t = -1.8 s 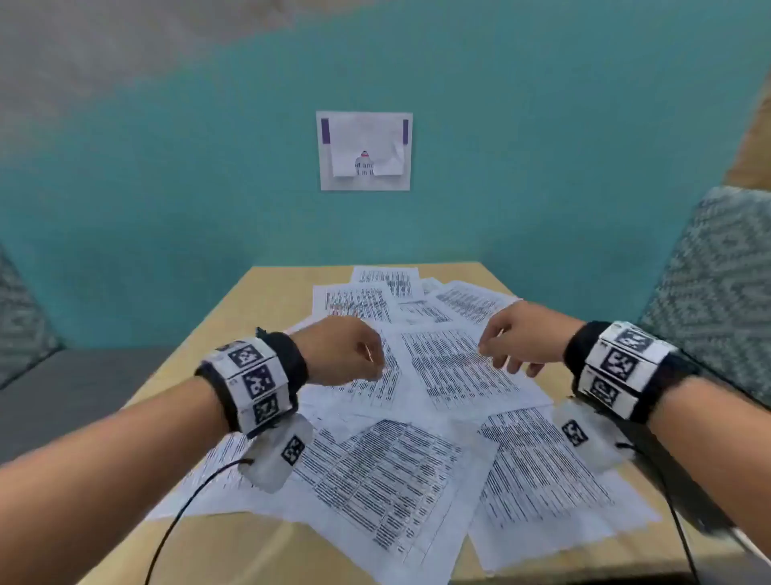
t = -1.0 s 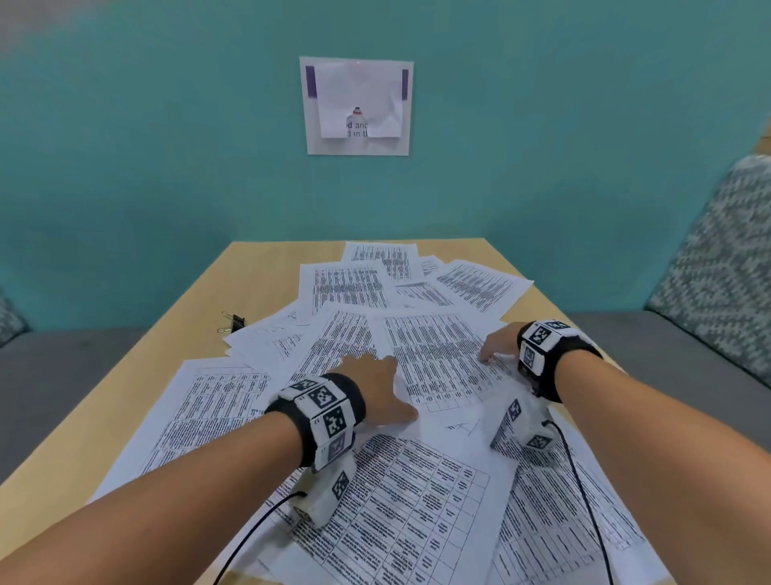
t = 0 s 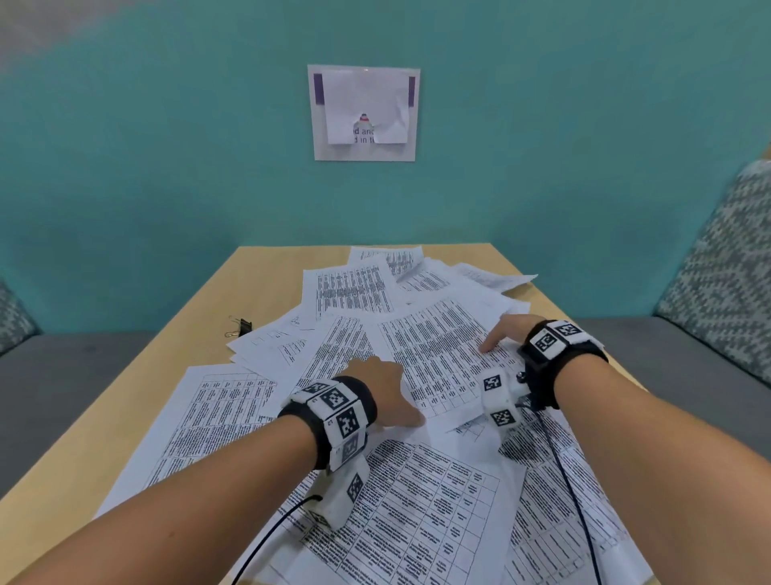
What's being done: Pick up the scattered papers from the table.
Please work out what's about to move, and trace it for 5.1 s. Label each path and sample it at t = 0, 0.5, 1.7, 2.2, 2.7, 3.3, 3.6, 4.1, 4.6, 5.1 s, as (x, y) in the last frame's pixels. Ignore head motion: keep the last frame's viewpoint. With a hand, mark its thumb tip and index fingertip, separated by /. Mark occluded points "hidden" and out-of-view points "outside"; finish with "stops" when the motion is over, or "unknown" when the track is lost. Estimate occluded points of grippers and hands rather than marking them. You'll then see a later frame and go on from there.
bunch of printed papers: (440, 344) (437, 351) (462, 285) (488, 232) (551, 202) (563, 186) (487, 223) (414, 309) (419, 316) (418, 316)
printed sheet with table: hidden hidden hidden hidden (450, 224) (435, 169) (358, 163) (441, 495) (436, 531) (420, 527)
left hand: (423, 417)/(396, 389) (409, 390)/(390, 364) (364, 413)/(369, 393) (364, 410)/(368, 394) (364, 413)/(369, 391) (357, 379)/(354, 381) (298, 260)/(329, 285) (302, 307)/(316, 326) (374, 350)/(363, 338) (406, 459)/(409, 435)
right hand: (482, 355)/(500, 342) (461, 358)/(491, 351) (504, 299)/(516, 298) (532, 247)/(548, 255) (594, 216)/(625, 233) (600, 202)/(613, 233) (516, 242)/(528, 261) (431, 324)/(468, 333) (435, 327)/(470, 338) (440, 330)/(472, 339)

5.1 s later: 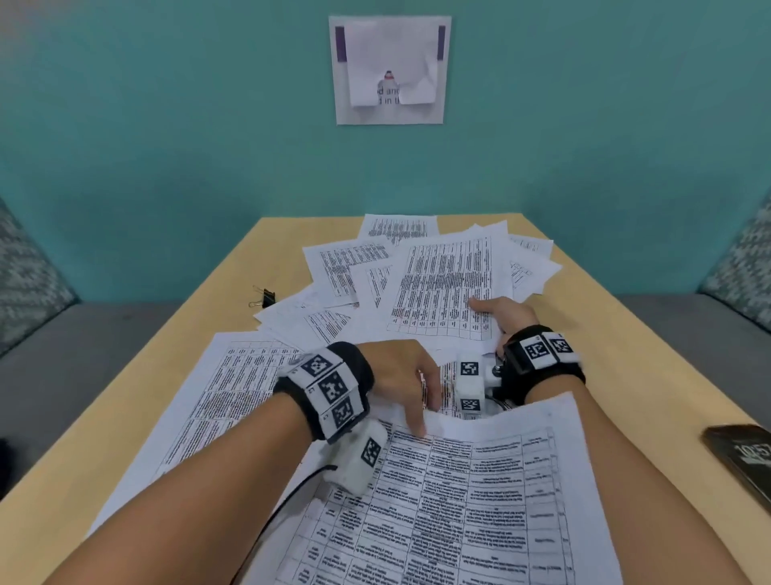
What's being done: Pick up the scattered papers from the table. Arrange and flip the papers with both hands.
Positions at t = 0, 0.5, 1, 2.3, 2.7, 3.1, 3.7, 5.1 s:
bunch of printed papers: (446, 287) (512, 274) (422, 315) (433, 145) (426, 167) (430, 175) (422, 192) (395, 149)
printed sheet with table: (446, 501) (419, 294) (413, 327) hidden hidden hidden hidden hidden
left hand: (432, 433)/(436, 409) (356, 304)/(348, 296) (361, 328)/(344, 315) (379, 166)/(336, 187) (374, 200)/(330, 213) (378, 213)/(349, 212) (363, 221)/(358, 202) (338, 135)/(363, 135)
right hand: (469, 303)/(502, 312) (479, 309)/(479, 316) (455, 315)/(470, 311) (475, 170)/(495, 170) (481, 188)/(515, 199) (472, 206)/(500, 213) (480, 213)/(512, 219) (462, 221)/(441, 224)

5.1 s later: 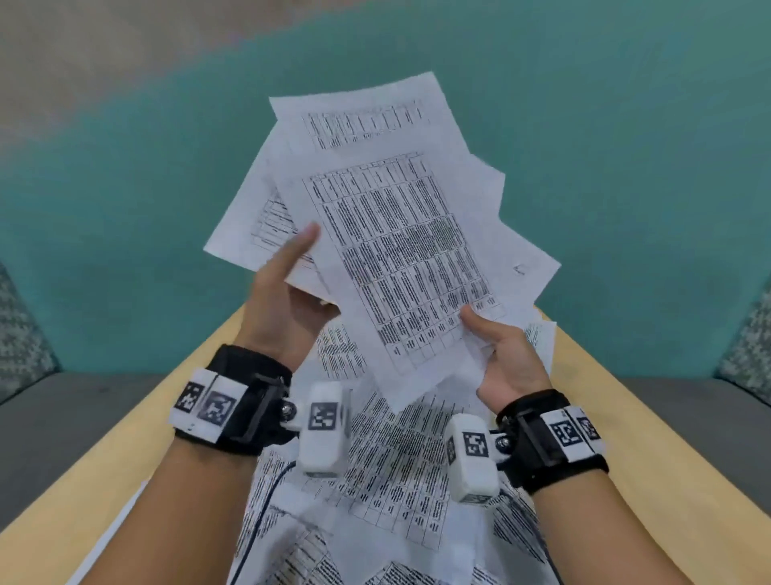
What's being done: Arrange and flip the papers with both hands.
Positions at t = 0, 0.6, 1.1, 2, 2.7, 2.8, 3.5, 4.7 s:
bunch of printed papers: (385, 241) (411, 267) (410, 299) (418, 302) (374, 245) (376, 252) (398, 299) (409, 301)
left hand: (324, 229)/(351, 229) (325, 299)/(325, 276) (358, 327)/(341, 329) (339, 295)/(307, 292) (332, 279)/(296, 268) (313, 288)/(300, 260) (323, 310)/(320, 280) (341, 312)/(328, 283)
right hand: (457, 313)/(436, 314) (491, 308)/(517, 311) (479, 333)/(498, 321) (483, 328)/(485, 313) (463, 302)/(464, 290) (487, 287)/(481, 282) (494, 287)/(493, 277) (445, 345)/(457, 325)

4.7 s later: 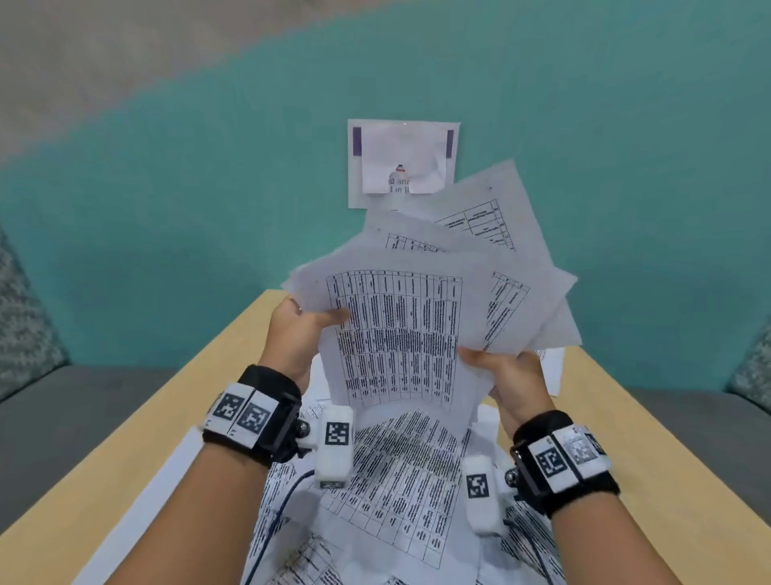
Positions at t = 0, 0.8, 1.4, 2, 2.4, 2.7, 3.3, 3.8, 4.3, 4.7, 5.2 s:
bunch of printed papers: (419, 308) (426, 323) (453, 318) (439, 277) (421, 320) (375, 276) (351, 266) (388, 263) (397, 283) (389, 290) (434, 302)
left hand: (351, 317)/(338, 287) (328, 282)/(341, 292) (348, 297)/(360, 315) (349, 299)/(356, 290) (354, 313)/(358, 300) (317, 287)/(313, 272) (308, 264)/(280, 282) (329, 280)/(329, 280) (311, 272)/(334, 265) (305, 270)/(328, 253) (343, 314)/(336, 284)
right hand: (455, 353)/(467, 334) (483, 341)/(487, 339) (512, 323)/(526, 331) (494, 305)/(495, 291) (482, 318)/(483, 299) (466, 317)/(489, 301) (432, 325)/(421, 309) (454, 329)/(441, 321) (475, 340)/(466, 332) (466, 350)/(452, 336) (498, 326)/(505, 307)

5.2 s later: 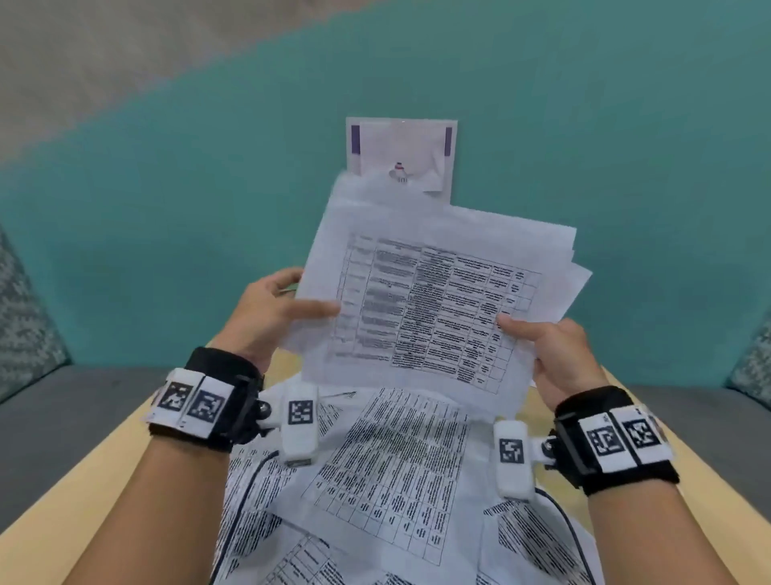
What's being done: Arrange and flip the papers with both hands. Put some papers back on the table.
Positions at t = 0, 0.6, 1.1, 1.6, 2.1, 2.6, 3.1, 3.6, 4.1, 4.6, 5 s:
bunch of printed papers: (431, 299) (417, 333) (398, 312) (407, 316) (415, 290) (420, 336) (420, 333) (382, 315) (343, 398) (344, 414) (341, 406)
second bunch of printed papers: hidden hidden hidden hidden hidden hidden hidden hidden (425, 490) (421, 513) (443, 417)
left hand: (342, 311)/(334, 282) (342, 316)/(341, 295) (350, 260)/(355, 243) (367, 251)/(344, 193) (337, 285)/(325, 268) (361, 307)/(368, 286) (381, 323)/(368, 290) (336, 325)/(336, 300) (301, 436)/(299, 430) (302, 444)/(293, 427) (301, 441)/(287, 418)
right hand: (495, 323)/(503, 304) (487, 327)/(491, 301) (442, 309)/(496, 232) (451, 297)/(468, 319) (478, 288)/(477, 274) (480, 332)/(475, 296) (472, 345)/(472, 309) (468, 299)/(476, 286) (454, 407)/(474, 405) (473, 451)/(487, 424) (452, 457)/(474, 448)

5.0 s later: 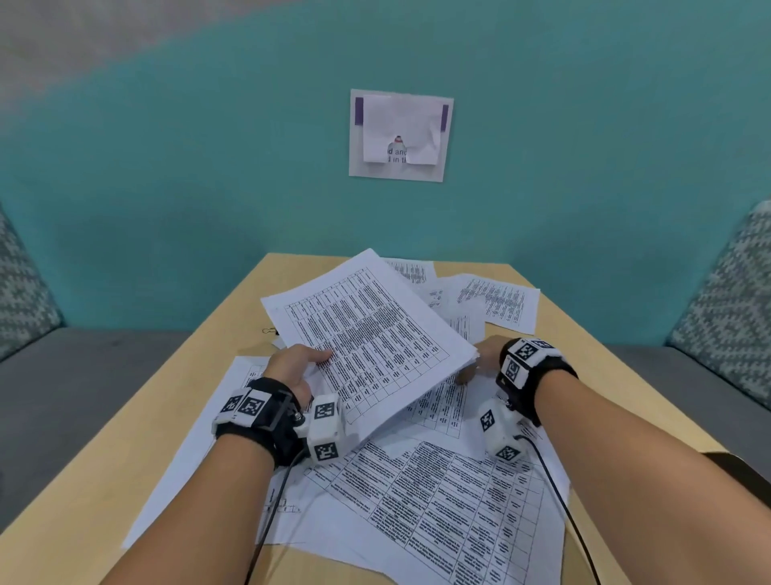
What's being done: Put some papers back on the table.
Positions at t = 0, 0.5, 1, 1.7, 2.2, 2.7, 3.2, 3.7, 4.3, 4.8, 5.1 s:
bunch of printed papers: (365, 340) (366, 344) (371, 343) (373, 350) (368, 376) (393, 352) (386, 333) (419, 241) (435, 186) (422, 218) (420, 199)
second bunch of printed papers: (452, 344) (457, 307) (491, 291) (547, 278) (451, 294) hidden hidden hidden hidden hidden hidden
left hand: (337, 364)/(316, 353) (339, 363)/(321, 357) (341, 367)/(322, 354) (335, 366)/(325, 355) (290, 303)/(321, 320) (333, 346)/(322, 349) (347, 366)/(325, 345) (348, 275)/(361, 240) (376, 241)/(367, 239) (376, 262)/(368, 249) (371, 246)/(356, 233)
right hand: (458, 374)/(473, 370) (492, 342)/(501, 344) (538, 317)/(539, 310) (564, 358)/(576, 346) (496, 325)/(505, 330) (468, 353)/(471, 356) (434, 340)/(443, 346) (454, 301)/(447, 304) (486, 234)/(508, 243) (471, 255)/(499, 262) (478, 236)/(512, 247)

